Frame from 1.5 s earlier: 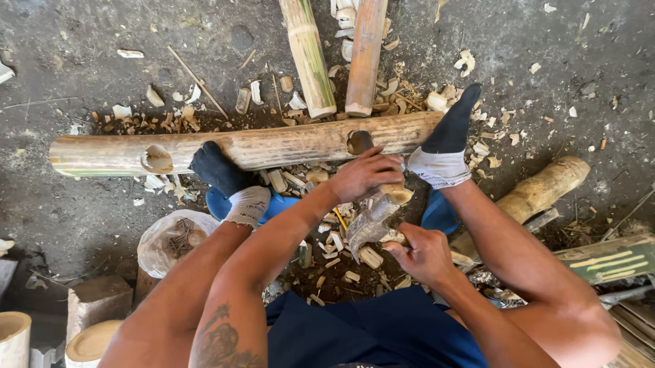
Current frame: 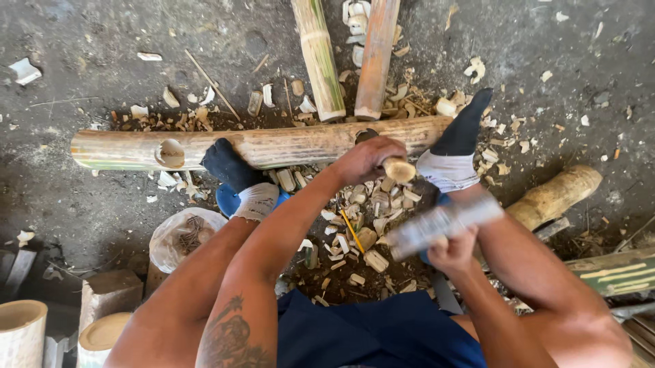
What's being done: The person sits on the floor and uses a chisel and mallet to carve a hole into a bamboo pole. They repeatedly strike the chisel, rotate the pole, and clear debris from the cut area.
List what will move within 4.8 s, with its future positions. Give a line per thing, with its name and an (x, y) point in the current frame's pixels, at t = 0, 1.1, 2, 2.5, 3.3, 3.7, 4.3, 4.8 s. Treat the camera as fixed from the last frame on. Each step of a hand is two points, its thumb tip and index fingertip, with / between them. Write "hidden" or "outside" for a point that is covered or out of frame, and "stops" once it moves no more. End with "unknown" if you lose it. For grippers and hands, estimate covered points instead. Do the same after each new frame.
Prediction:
wooden-handled chisel: (385, 155) (362, 171) (360, 165) (360, 160) (372, 160) (375, 134) (367, 138) (375, 183)
claw hammer with wooden handle: (446, 235) (411, 228) (382, 235) (386, 250) (429, 187) (418, 173) (435, 163) (422, 207)
left hand: (389, 177)/(406, 157) (363, 178)/(376, 179) (358, 173)/(374, 167) (360, 176)/(372, 161) (368, 174)/(388, 164) (381, 148)/(390, 127) (369, 155)/(385, 132) (372, 206)/(391, 195)
right hand: (418, 202)/(416, 197) (401, 228)/(416, 233) (368, 239)/(388, 236) (364, 239)/(384, 234) (424, 191)/(430, 184) (410, 176)/(413, 166) (429, 167)/(424, 168) (420, 179)/(413, 198)

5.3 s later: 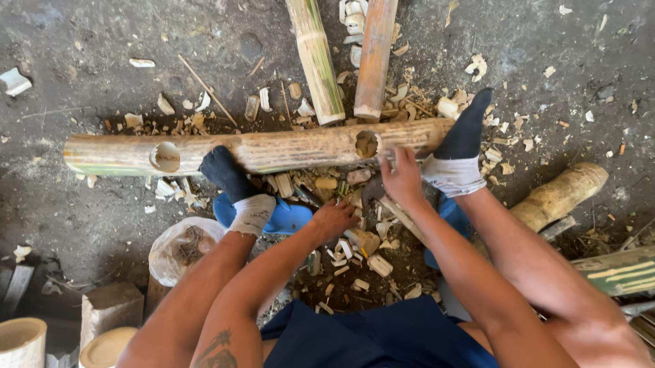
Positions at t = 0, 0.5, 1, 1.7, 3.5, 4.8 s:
long bamboo pole with two holes: (261, 151) (261, 151) (261, 151) (261, 151) (261, 151) (269, 180)
wooden-handled chisel: (343, 225) (347, 238) stops
claw hammer with wooden handle: (397, 213) (394, 206) (409, 201) (431, 192) (604, 232) (457, 220)
short orange-tan bamboo tube: (376, 51) (378, 0) (392, 94) (432, 147) hidden (380, 45)
left hand: (343, 232)/(360, 221) (344, 147)/(348, 142) (400, 63)/(335, 18) (408, 147)/(379, 67) unknown
right hand: (384, 160)/(392, 147) (353, 101)/(370, 90) (370, 195)/(404, 156) (427, 194)/(429, 183) (579, 214)/(585, 194) (459, 202)/(455, 204)

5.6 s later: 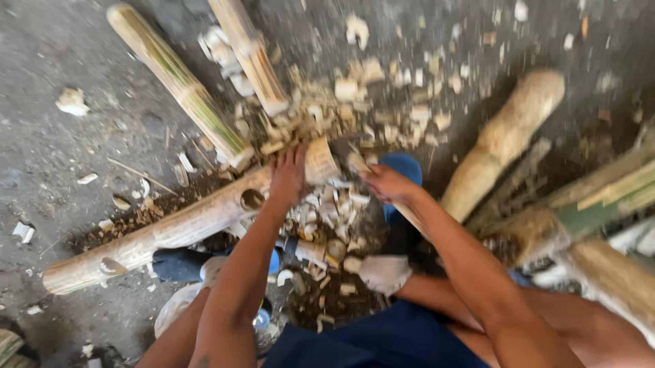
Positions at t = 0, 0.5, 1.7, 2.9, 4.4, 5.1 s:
long bamboo pole with two holes: (194, 221) (182, 217) (213, 168) (9, 267) (76, 275) (89, 267)
claw hammer with wooden handle: (381, 187) (367, 193) outside stops
left hand: (313, 185)/(304, 133) (307, 186)/(297, 138) (144, 230)/(169, 207) (66, 286)/(121, 224) (162, 277)/(133, 239) (186, 282)/(152, 247)
right hand: (374, 164)/(376, 169) (350, 181)/(350, 185) (353, 139)/(369, 124) (50, 256)/(93, 86) (238, 199)/(232, 163) (273, 186)/(259, 158)

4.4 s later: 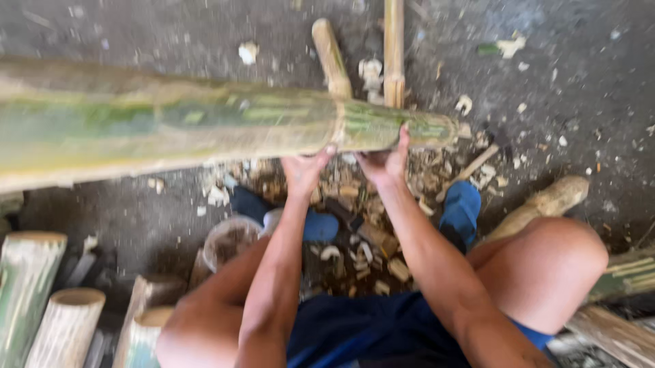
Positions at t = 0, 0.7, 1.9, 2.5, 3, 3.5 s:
long bamboo pole with two holes: (276, 123) (286, 123) (339, 140) (248, 172) (131, 134) (148, 122)
left hand: (331, 151)/(308, 127) (350, 159)/(332, 131) (288, 139)/(276, 162) (249, 158)/(226, 183) (221, 171)/(208, 172) (147, 184)/(133, 174)
right hand: (406, 127)/(375, 125) (415, 138)/(386, 134) (459, 137)/(474, 131) (394, 179)/(392, 176) (245, 142)/(257, 136) (150, 204)/(150, 209)

